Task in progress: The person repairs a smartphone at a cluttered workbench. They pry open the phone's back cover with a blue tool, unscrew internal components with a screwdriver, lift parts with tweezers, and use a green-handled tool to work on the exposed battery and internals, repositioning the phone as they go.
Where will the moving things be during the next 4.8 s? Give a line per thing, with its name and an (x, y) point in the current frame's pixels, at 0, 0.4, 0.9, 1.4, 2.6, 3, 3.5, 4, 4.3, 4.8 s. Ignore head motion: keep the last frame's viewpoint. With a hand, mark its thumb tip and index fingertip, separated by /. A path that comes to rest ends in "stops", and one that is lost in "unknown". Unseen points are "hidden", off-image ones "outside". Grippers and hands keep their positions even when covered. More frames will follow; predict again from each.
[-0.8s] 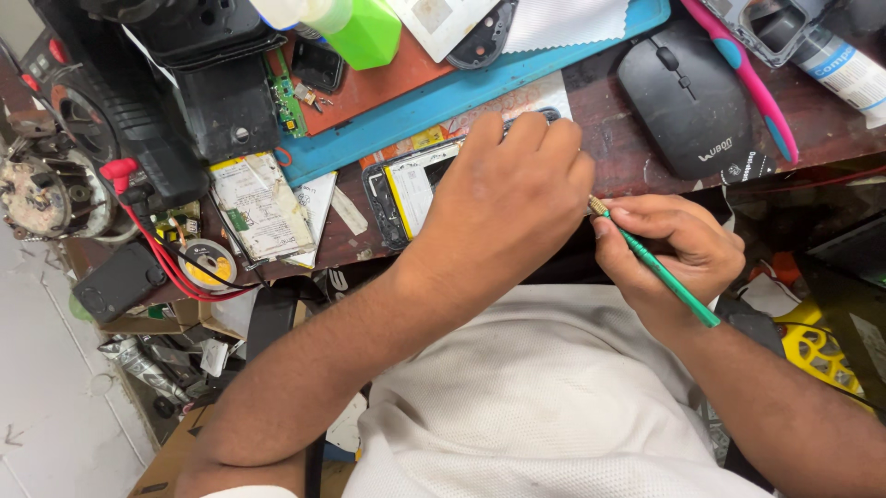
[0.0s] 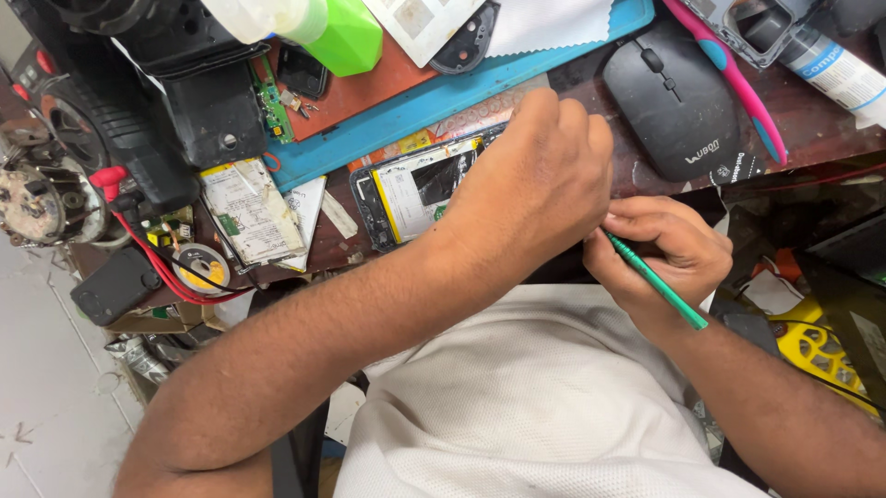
green-handled craft knife: (645, 271) (647, 269) (646, 259) (659, 263) (666, 256) (636, 236) (637, 235) (653, 223) (661, 228) (641, 236)
left hand: (558, 175)/(547, 168) (564, 187)/(553, 183) (541, 180)/(518, 173) (543, 188)/(533, 183) (272, 106)/(259, 102) (467, 184)/(430, 173) (538, 203)/(517, 116) (537, 204)/(517, 121) (534, 207)/(510, 125) (534, 204)/(507, 123)
right hand: (591, 227)/(609, 223) (591, 228)/(611, 221) (593, 225)/(603, 220) (607, 227)/(622, 226) (617, 216)/(633, 221) (592, 193)/(606, 192) (594, 196)/(607, 192) (599, 196)/(609, 188) (608, 194)/(616, 194) (595, 196)/(609, 202)

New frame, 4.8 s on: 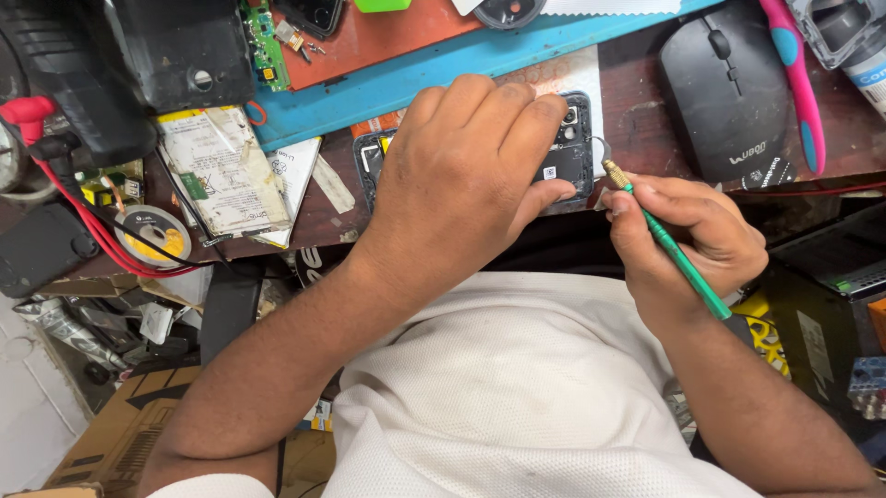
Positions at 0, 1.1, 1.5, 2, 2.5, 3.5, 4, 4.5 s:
green-handled craft knife: (663, 238) (656, 238) (656, 239) (647, 249) (648, 239) (653, 245) (656, 246) (674, 250)
left hand: (565, 198)/(556, 104) (563, 200)/(553, 108) (565, 198)/(555, 110) (564, 199)/(551, 112) (563, 198)/(550, 114) (568, 196)/(551, 122) stops
right hand: (618, 192)/(633, 199) (615, 190)/(631, 193) (614, 194)/(631, 198) (600, 213)/(615, 217) (610, 199)/(622, 206) (613, 199)/(624, 209) (616, 203)/(627, 210) (635, 201)/(655, 220)

